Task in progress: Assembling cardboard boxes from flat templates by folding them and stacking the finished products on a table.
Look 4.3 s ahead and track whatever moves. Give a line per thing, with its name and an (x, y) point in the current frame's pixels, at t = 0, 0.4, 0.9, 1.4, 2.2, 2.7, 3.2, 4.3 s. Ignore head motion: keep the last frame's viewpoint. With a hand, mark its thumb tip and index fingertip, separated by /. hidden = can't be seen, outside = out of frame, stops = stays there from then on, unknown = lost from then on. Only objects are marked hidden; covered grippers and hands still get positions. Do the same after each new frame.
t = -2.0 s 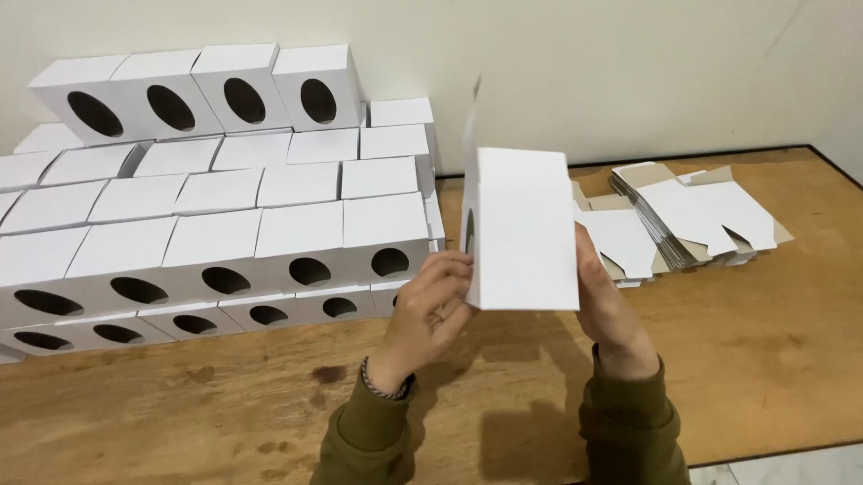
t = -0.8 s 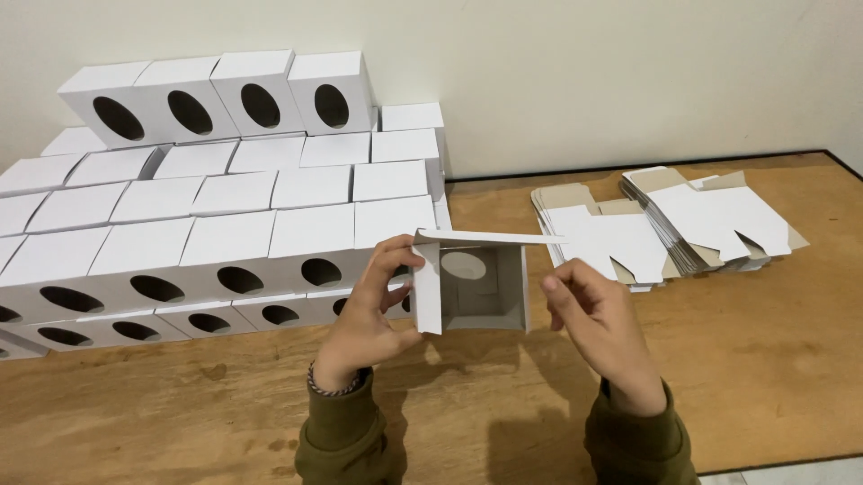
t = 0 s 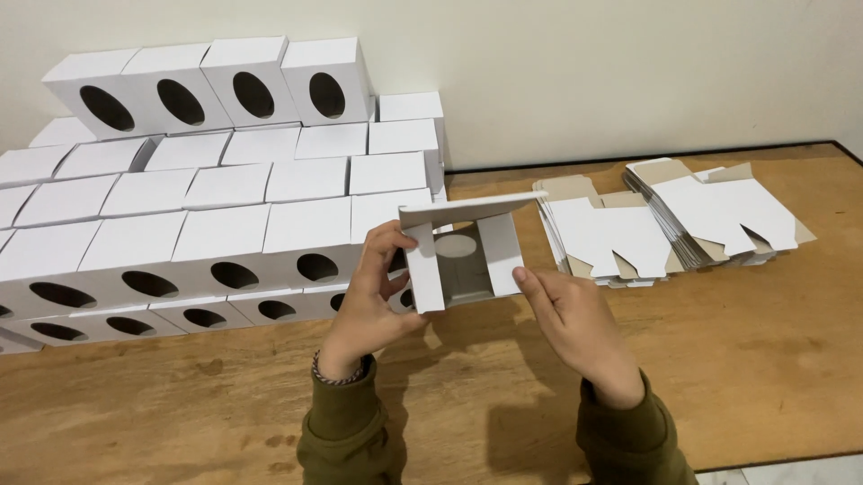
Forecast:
white cardboard box with oval window: (465, 260) (476, 282) (499, 274) (511, 275) (530, 273) (494, 282) (471, 281) (457, 275)
left hand: (427, 315)/(409, 255) (438, 335)/(429, 269) (448, 338)/(455, 271) (466, 274)/(461, 260) (485, 290)/(471, 280) (450, 341)/(440, 246) (436, 328)/(417, 230) (434, 330)/(412, 232)
right hand: (526, 273)/(529, 313) (523, 261)/(531, 273) (550, 221)/(522, 225) (565, 240)/(539, 237) (571, 243)/(553, 236) (559, 256)/(558, 228) (519, 322)/(522, 305) (493, 308)/(499, 304)

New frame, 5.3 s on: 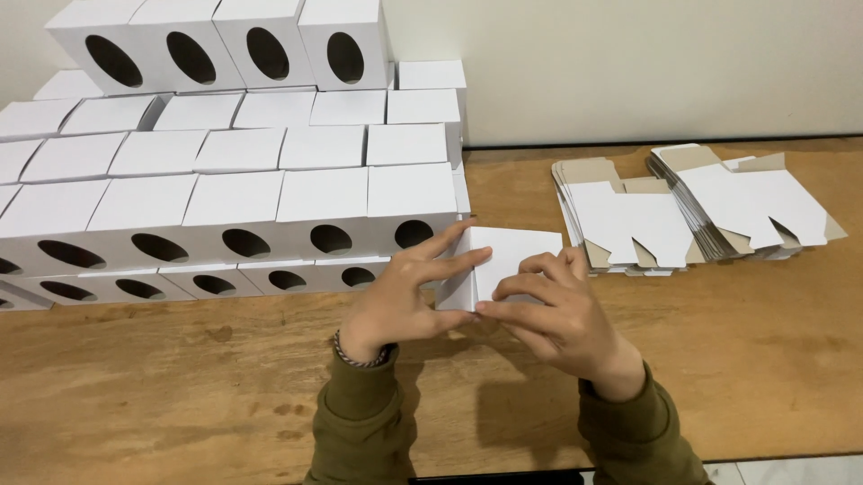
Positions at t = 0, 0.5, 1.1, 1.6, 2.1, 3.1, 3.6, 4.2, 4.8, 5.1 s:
white cardboard box with oval window: (504, 269) (503, 244) (503, 234) (498, 194) (551, 284) (431, 45) (424, 38) stops
white cardboard box template with oval window: (630, 221) (630, 221) (630, 221) (630, 221) (630, 221) (630, 221) (630, 221) (630, 221) (645, 227) (648, 198)
left hand: (478, 322)/(490, 254) (467, 295)/(478, 258) (468, 287)/(468, 278) (499, 269)/(451, 205) (478, 270)/(479, 226) (405, 61)/(392, 54) (387, 58)/(385, 48) (608, 159)/(599, 152) (637, 260)/(606, 227) (663, 246)/(618, 191)
right hand: (493, 313)/(482, 312) (485, 303)/(475, 284) (520, 278)/(517, 264) (472, 293)/(524, 201) (577, 357)/(593, 193) (466, 74)/(475, 43) (452, 86)/(467, 38) (610, 174)/(618, 157) (639, 265)/(645, 250) (672, 236)/(677, 222)

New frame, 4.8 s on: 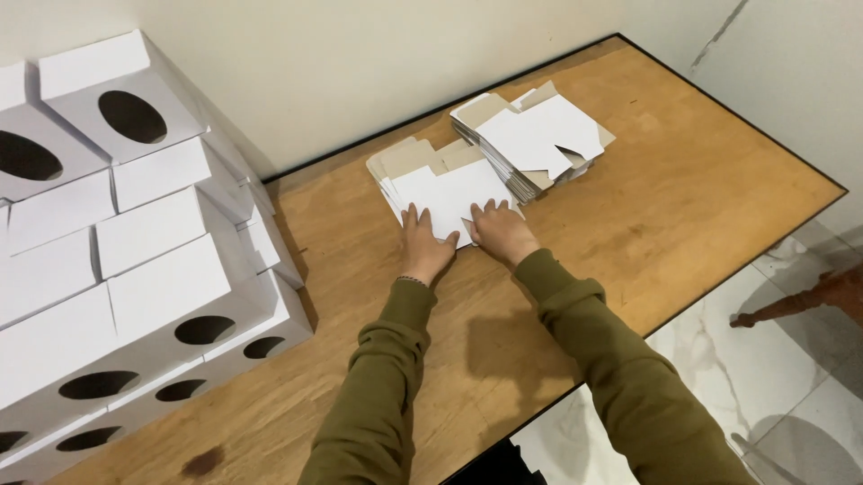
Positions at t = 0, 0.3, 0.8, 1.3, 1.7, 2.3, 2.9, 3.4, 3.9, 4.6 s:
white cardboard box template with oval window: (453, 198) (426, 182) (307, 209) (119, 336) (215, 332) (221, 307) (175, 310) (238, 277) (202, 315) (83, 354)
left hand: (458, 231)/(424, 209) (456, 224)/(404, 181) (335, 336)/(231, 257) (157, 380)/(108, 335) (194, 395)/(200, 358) (111, 346)/(174, 315) (195, 352)/(193, 314) (220, 344)/(83, 320) (247, 376)/(78, 308) (143, 375)/(169, 309)
right hand: (473, 227)/(475, 209) (478, 197)/(477, 182) (365, 292)/(400, 244) (322, 299)/(315, 287) (375, 254)/(365, 266) (368, 244)/(361, 265) (297, 332)/(331, 205) (374, 257)/(375, 296) (339, 295)/(303, 256) (316, 408)/(262, 313)

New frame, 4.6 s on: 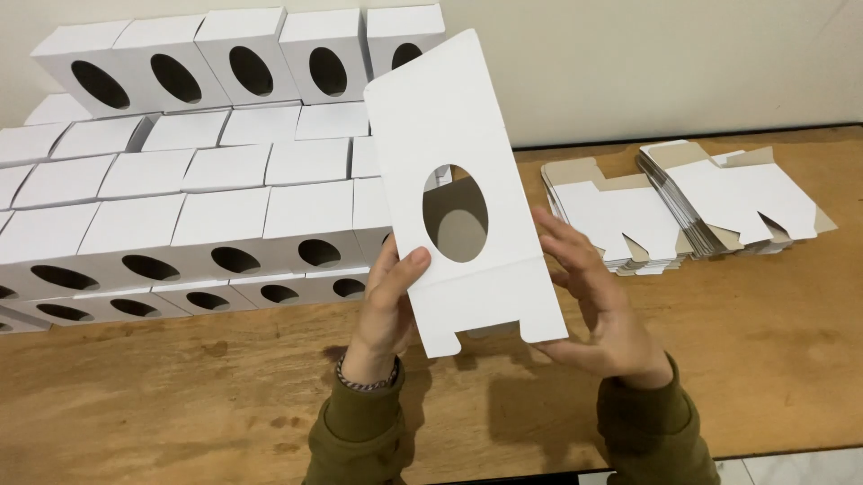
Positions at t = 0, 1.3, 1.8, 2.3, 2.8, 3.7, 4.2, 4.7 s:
white cardboard box template with oval window: (461, 209) (527, 269) (529, 281) (540, 297) (532, 289) (517, 267) (522, 279) (530, 275)
left hand: (425, 253)/(437, 215) (524, 326)/(535, 297) (525, 334)/(536, 317) (514, 317)/(533, 302) (501, 289)/(527, 274) (496, 296)/(477, 236) (483, 324)/(484, 245) (534, 362)/(519, 260)
right hand: (536, 337)/(542, 239) (650, 285)/(634, 271) (629, 335)/(622, 280) (580, 291)/(574, 310) (587, 296)/(569, 277) (591, 303)/(553, 285) (606, 303)/(555, 286) (586, 291)/(578, 278)

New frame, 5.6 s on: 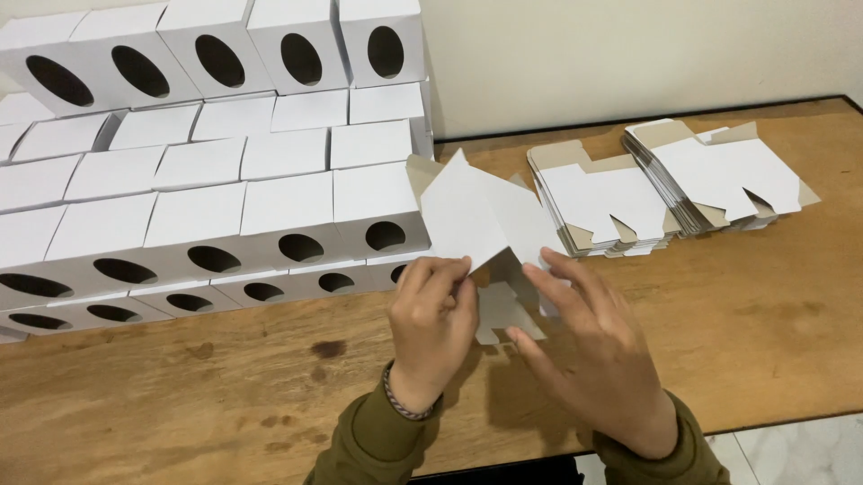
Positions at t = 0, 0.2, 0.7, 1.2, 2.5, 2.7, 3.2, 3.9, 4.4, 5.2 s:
white cardboard box template with oval window: (488, 242) (511, 262) (549, 269) (512, 268) (502, 248) (493, 240) (489, 251) (508, 252) (519, 288) (503, 286)
left hand: (461, 274)/(468, 265) (462, 275)/(468, 264) (494, 302)/(516, 258) (461, 295)/(469, 261) (474, 275)/(478, 280) (467, 268)/(468, 271) (443, 267)/(450, 264) (470, 279)/(468, 278) (502, 338)/(496, 244) (478, 300)/(477, 272)
right hand: (514, 331)/(527, 270) (569, 293)/(557, 253) (584, 268)/(599, 255) (544, 300)/(518, 298) (516, 261)/(515, 266) (524, 250)/(523, 245) (533, 261)/(569, 218) (527, 293)/(554, 233) (550, 281)/(549, 265) (579, 293)/(524, 291)

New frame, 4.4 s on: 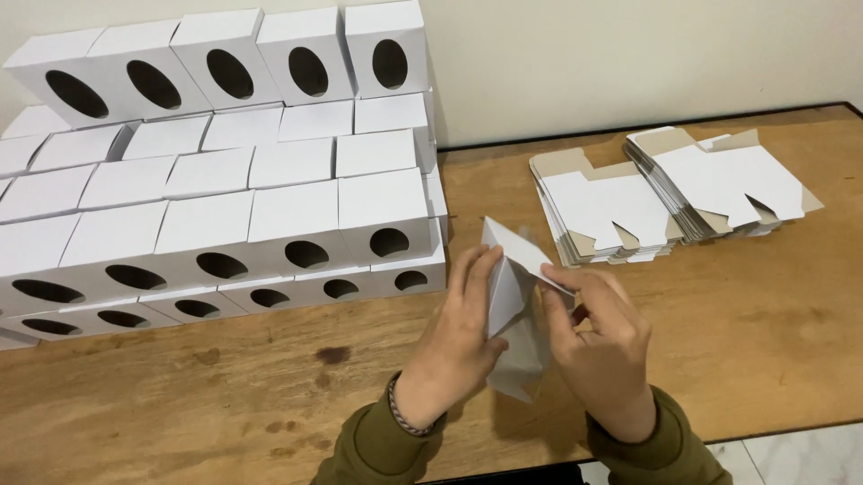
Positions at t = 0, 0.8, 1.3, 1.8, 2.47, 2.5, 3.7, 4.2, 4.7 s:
white cardboard box template with oval window: (519, 294) (503, 291) (498, 278) (528, 266) (512, 285) (514, 285) (525, 276) (527, 266) (517, 247)
left hand: (503, 343)/(496, 251) (479, 305)/(477, 278) (467, 298)/(461, 265) (494, 329)/(509, 266) (507, 298)/(491, 279) (508, 295)/(494, 276) (459, 297)/(493, 304) (532, 310)/(504, 268) (501, 277)/(477, 242)
right hand: (549, 286)/(548, 271) (579, 298)/(523, 296) (544, 308)/(545, 266) (586, 270)/(601, 232) (545, 303)/(513, 291) (552, 298)/(515, 290) (614, 317)/(574, 268) (598, 329)/(534, 293) (569, 311)/(583, 245)

